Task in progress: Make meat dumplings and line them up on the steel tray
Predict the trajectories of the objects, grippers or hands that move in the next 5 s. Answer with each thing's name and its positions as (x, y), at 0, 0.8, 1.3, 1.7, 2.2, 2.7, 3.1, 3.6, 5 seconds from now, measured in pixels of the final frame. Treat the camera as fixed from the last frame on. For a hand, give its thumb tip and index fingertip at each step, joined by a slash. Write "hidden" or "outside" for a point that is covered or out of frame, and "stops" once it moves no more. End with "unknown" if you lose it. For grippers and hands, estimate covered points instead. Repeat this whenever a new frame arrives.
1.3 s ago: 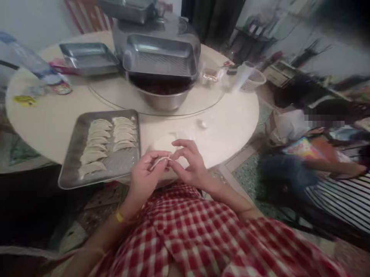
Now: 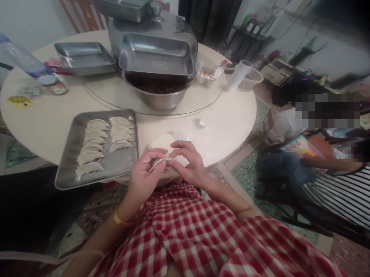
folded dumpling: (161, 162) (163, 163) (166, 160) (167, 160) (167, 162) (164, 161) (164, 160) (162, 163) (124, 161)
left hand: (166, 160)/(166, 159) (167, 160)/(169, 158) (167, 156)/(168, 155) (166, 156)/(166, 154) (168, 160)/(171, 157) (165, 158)/(169, 157) (162, 158)/(165, 147) (160, 153)/(167, 144) (119, 158)/(125, 149)
right hand: (169, 162)/(170, 159) (170, 164)/(171, 160) (174, 162)/(173, 154) (176, 159)/(172, 159) (173, 159)/(166, 156) (170, 159)/(161, 156) (166, 160)/(160, 152) (167, 156)/(161, 151) (138, 158)/(132, 145)

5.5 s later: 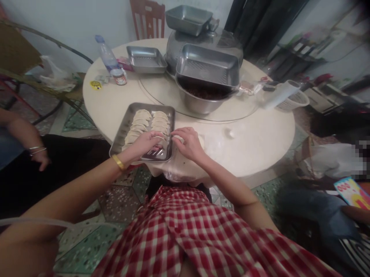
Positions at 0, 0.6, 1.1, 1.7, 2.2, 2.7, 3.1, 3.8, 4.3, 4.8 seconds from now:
left hand: (164, 141)/(164, 138) (161, 141)/(161, 140) (156, 139)/(156, 139) (154, 138)/(152, 140) (151, 140)/(147, 143) (149, 142)/(145, 146) (152, 140)/(148, 143) (153, 140)/(151, 140) (155, 139)/(155, 139) (158, 138)/(158, 138)
right hand: (173, 138)/(169, 136) (177, 138)/(172, 136) (163, 138)/(165, 139) (161, 138)/(163, 139) (161, 138)/(163, 139) (161, 138)/(162, 140) (160, 138)/(161, 140) (160, 138)/(162, 141) (159, 138)/(161, 140) (185, 129)/(184, 132)

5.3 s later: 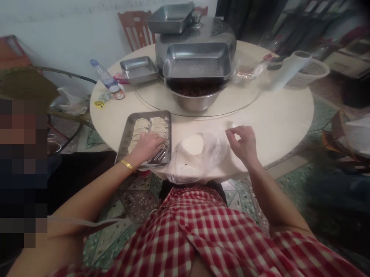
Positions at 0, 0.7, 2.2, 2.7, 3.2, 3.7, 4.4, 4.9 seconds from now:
left hand: (163, 144)/(164, 144) (163, 145)/(161, 146) (152, 146)/(149, 147) (141, 142)/(140, 142) (181, 170)/(186, 169) (193, 168)/(196, 163) (193, 156)/(193, 156) (138, 140)/(139, 141)
right hand: (228, 132)/(225, 135) (236, 143)/(233, 144) (241, 144)/(237, 143) (241, 144)/(237, 143) (207, 145)/(205, 145) (198, 153)/(197, 151) (198, 151)/(199, 151) (207, 145)/(205, 143)

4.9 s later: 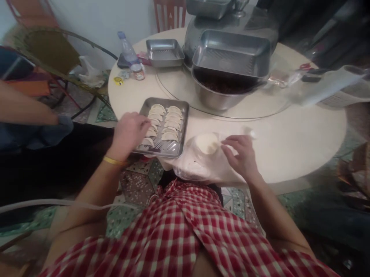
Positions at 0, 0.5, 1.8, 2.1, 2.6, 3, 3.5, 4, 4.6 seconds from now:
left hand: (153, 125)/(152, 127) (143, 128)/(139, 132) (152, 129)/(151, 131) (154, 131)/(154, 132) (164, 128)/(163, 127) (167, 127)/(164, 128) (203, 146)/(201, 147) (207, 150)/(204, 149) (208, 148)/(203, 150)
right hand: (223, 146)/(221, 144) (252, 153)/(249, 150) (253, 156)/(249, 154) (254, 157)/(250, 154) (229, 151)/(226, 148) (211, 150)/(208, 148) (210, 149)/(209, 146) (211, 150)/(210, 149) (210, 150)/(208, 151)

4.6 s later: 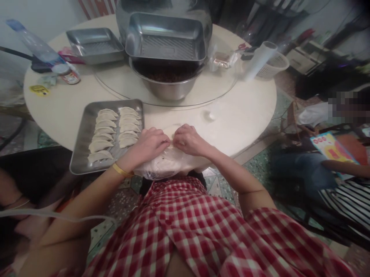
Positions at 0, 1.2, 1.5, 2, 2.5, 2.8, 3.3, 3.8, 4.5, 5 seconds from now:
round dumpling wrapper: (172, 136) (163, 119) (156, 136) (151, 131) (155, 129) (155, 124) (156, 123) (154, 128) (150, 126) (150, 123)
metal spoon: hidden hidden hidden hidden hidden hidden hidden hidden (180, 65) (169, 86)
scoop of meat filling: hidden hidden hidden hidden hidden hidden hidden hidden (165, 70) (148, 90)
left hand: (170, 143)/(168, 146) (149, 127)/(164, 127) (140, 119)/(155, 119) (133, 122)/(149, 111) (137, 119)/(154, 113) (138, 115)/(154, 108) (142, 116)/(155, 106) (139, 119)/(153, 116) (133, 116)/(149, 110) (132, 113)/(151, 105)
right hand: (174, 144)/(173, 146) (162, 113)/(162, 117) (158, 136)/(157, 138) (197, 76)/(195, 71) (183, 69)/(182, 76) (178, 71)/(179, 77) (173, 72)/(175, 82) (169, 72)/(171, 83) (196, 51)/(193, 56) (195, 71)/(190, 80)

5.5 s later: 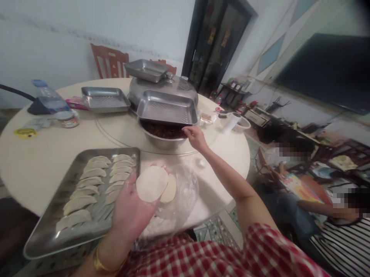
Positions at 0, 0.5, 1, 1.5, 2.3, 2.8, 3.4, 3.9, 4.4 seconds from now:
round dumpling wrapper: (152, 181) (151, 183) (150, 183) (156, 181) (160, 193) (159, 192) (154, 191) (155, 191) (151, 192)
metal spoon: (180, 131) (184, 131) (182, 135) (179, 140) (177, 180) (171, 176) (179, 172) (174, 181) (168, 183)
scoop of meat filling: hidden hidden hidden (164, 140) (162, 186) (153, 179) (155, 182) (156, 183) (152, 189)
right hand: (184, 128)/(181, 130) (186, 130)/(184, 133) (169, 133)/(169, 139) (199, 135)/(196, 138) (198, 176)/(191, 179) (201, 170)/(192, 172) (211, 183)/(201, 183) (203, 192)/(192, 191) (202, 188)/(193, 188)

